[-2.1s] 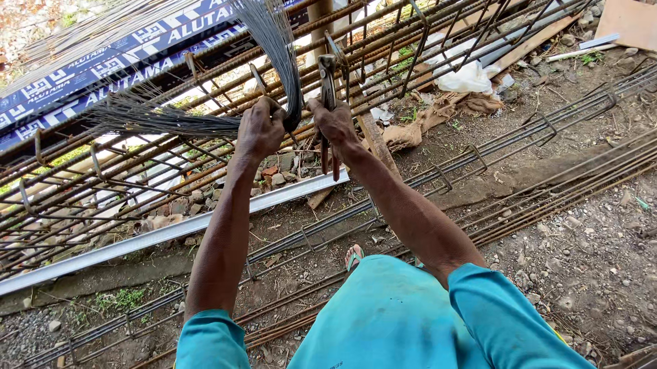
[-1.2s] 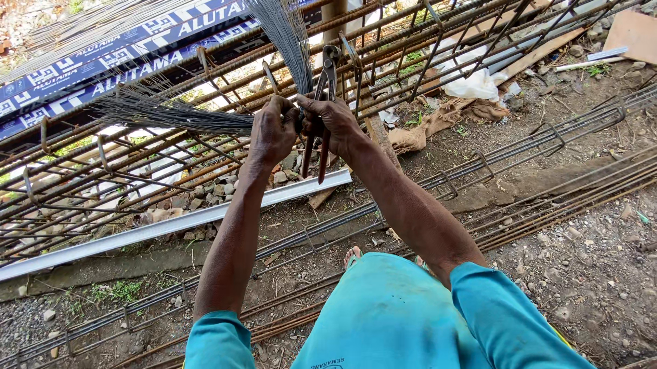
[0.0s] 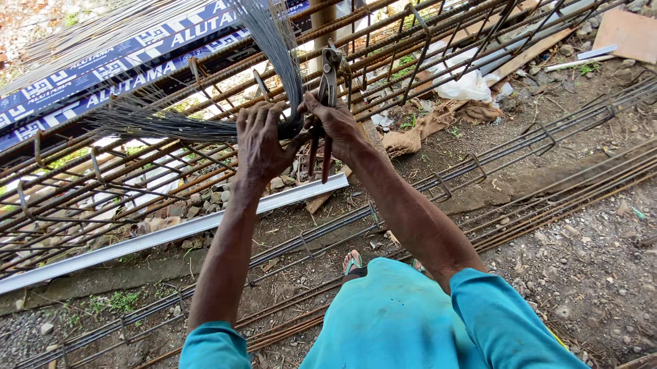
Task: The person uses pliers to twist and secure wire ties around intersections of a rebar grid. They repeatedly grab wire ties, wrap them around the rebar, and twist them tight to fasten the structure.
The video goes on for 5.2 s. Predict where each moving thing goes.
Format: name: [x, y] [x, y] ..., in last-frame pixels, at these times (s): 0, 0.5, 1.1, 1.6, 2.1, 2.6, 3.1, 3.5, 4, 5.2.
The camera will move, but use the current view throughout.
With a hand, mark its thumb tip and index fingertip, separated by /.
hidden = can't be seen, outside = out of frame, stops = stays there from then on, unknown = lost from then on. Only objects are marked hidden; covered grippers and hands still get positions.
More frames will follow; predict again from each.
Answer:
steel pliers with red handles: [323, 108] [523, 160] [526, 279] [523, 294] [518, 282] [559, 223] [569, 223] [568, 224] [534, 263] [521, 254]
thin dark wire tie: hidden hidden [511, 244] [461, 241] [412, 237] [517, 239] [531, 236] [532, 227] [482, 220] hidden
left hand: [305, 134]/[285, 107] [300, 134]/[281, 129] [475, 192]/[519, 191] [419, 239]/[445, 210] [391, 238]/[402, 229] [496, 246]/[512, 243] [520, 241]/[532, 237] [512, 234]/[527, 229] [474, 218]/[485, 217] [436, 193]/[428, 186]
right hand: [303, 95]/[304, 103] [493, 139]/[500, 154] [525, 264]/[514, 261] [521, 289]/[516, 293] [504, 287]/[497, 291] [530, 224]/[515, 223] [549, 231]/[542, 234] [548, 233]/[542, 230] [526, 263]/[520, 263] [502, 247]/[496, 243]

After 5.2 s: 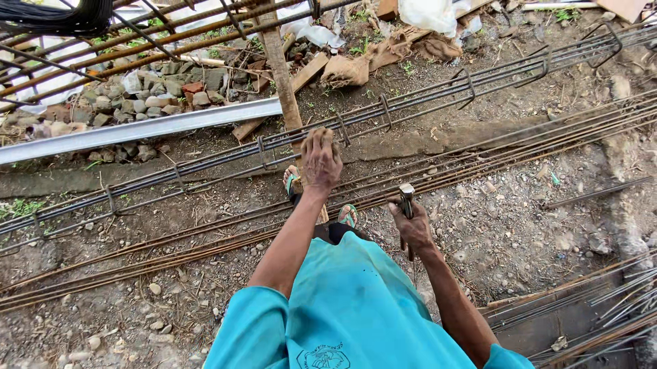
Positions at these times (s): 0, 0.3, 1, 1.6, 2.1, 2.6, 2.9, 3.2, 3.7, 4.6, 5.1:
steel pliers with red handles: [408, 215] [416, 223] [411, 199] [415, 206] [417, 210] [409, 210] [399, 179] [384, 156] [372, 149] [359, 158] [361, 155]
left hand: [335, 141]/[330, 131] [324, 126]/[325, 125] [357, 143]/[341, 139] [351, 140]/[345, 142] [332, 157]/[300, 133] [330, 141]/[299, 126] [334, 145]/[332, 142] [335, 147]/[338, 144] [340, 133]/[338, 134] [328, 130]/[332, 134] [344, 136]/[345, 134]
right hand: [391, 206]/[389, 201] [399, 215]/[397, 210] [393, 191]/[393, 189] [398, 197]/[398, 194] [401, 203]/[400, 198] [392, 204]/[391, 201] [386, 178]/[384, 173] [376, 157]/[373, 152] [370, 152]/[363, 141] [344, 141]/[350, 148] [341, 141]/[347, 149]

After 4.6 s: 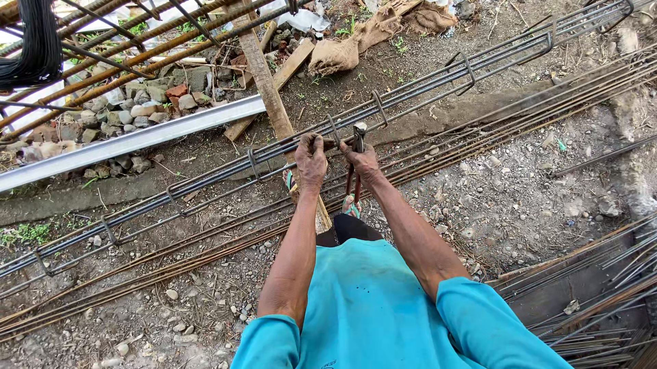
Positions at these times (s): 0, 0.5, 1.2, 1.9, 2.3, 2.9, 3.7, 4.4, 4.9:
thin dark wire tie: [326, 146] [337, 139] [339, 137] [340, 139] [344, 140] [334, 142] [337, 137] [333, 136] [339, 134]
left hand: [320, 135]/[325, 138] [337, 139]/[338, 137] [340, 138]/[335, 146] [339, 140]/[333, 143] [339, 136]/[334, 140] [333, 157]/[337, 149] [341, 138]/[335, 150] [328, 141]/[327, 141] [337, 134]/[336, 142]
right hand: [339, 143]/[345, 149] [335, 142]/[343, 149] [353, 142]/[345, 142] [338, 147]/[347, 149] [339, 145]/[346, 146] [340, 144]/[352, 146] [336, 142]/[344, 147] [330, 152]/[343, 152] [350, 151]/[351, 154]

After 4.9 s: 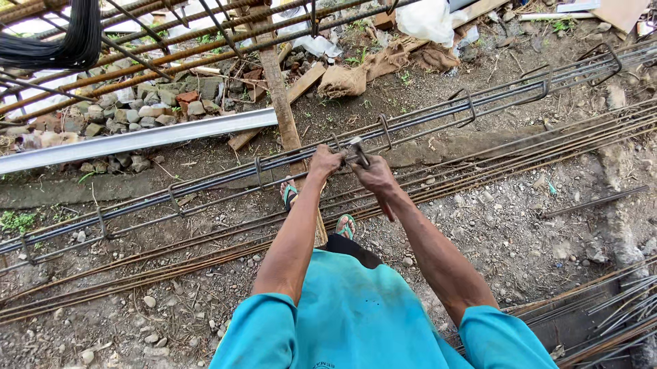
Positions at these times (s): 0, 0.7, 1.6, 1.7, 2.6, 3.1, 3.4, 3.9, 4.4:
steel pliers with red handles: [370, 172] [369, 177] [361, 198] [366, 194] [364, 193] [371, 192] [353, 187] [365, 207] [364, 192]
thin dark wire tie: [343, 152] [343, 158] [343, 165] [346, 164] [343, 163] [342, 157] [340, 166] stops
left hand: [340, 152]/[339, 160] [344, 155]/[339, 164] [342, 153]/[339, 162] [344, 152]/[339, 162] [342, 156]/[340, 159] [341, 152]/[336, 159] [342, 165]/[333, 166] [356, 164]/[358, 175] [373, 170]/[365, 182]
right hand: [353, 167]/[353, 170] [356, 166]/[363, 160] [344, 181]/[341, 182] [348, 177]/[346, 179] [371, 196]/[360, 173] [357, 195]/[360, 187] [350, 195]/[359, 182] [358, 222]/[363, 214] [365, 221]/[375, 210]

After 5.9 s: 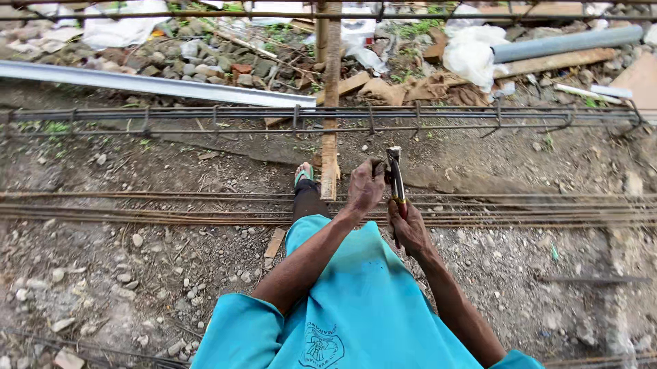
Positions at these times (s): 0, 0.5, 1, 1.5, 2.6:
steel pliers with red handles: [396, 191] [376, 189] [271, 148] [194, 163] [177, 150]
left hand: [382, 165]/[384, 167] [350, 165]/[345, 180] [198, 123]/[200, 157] [120, 103]/[132, 134] [130, 112]/[154, 105]
right hand: [389, 202]/[388, 214] [362, 199]/[358, 207] [253, 142]/[254, 141] [180, 164]/[180, 168] [161, 144]/[164, 151]

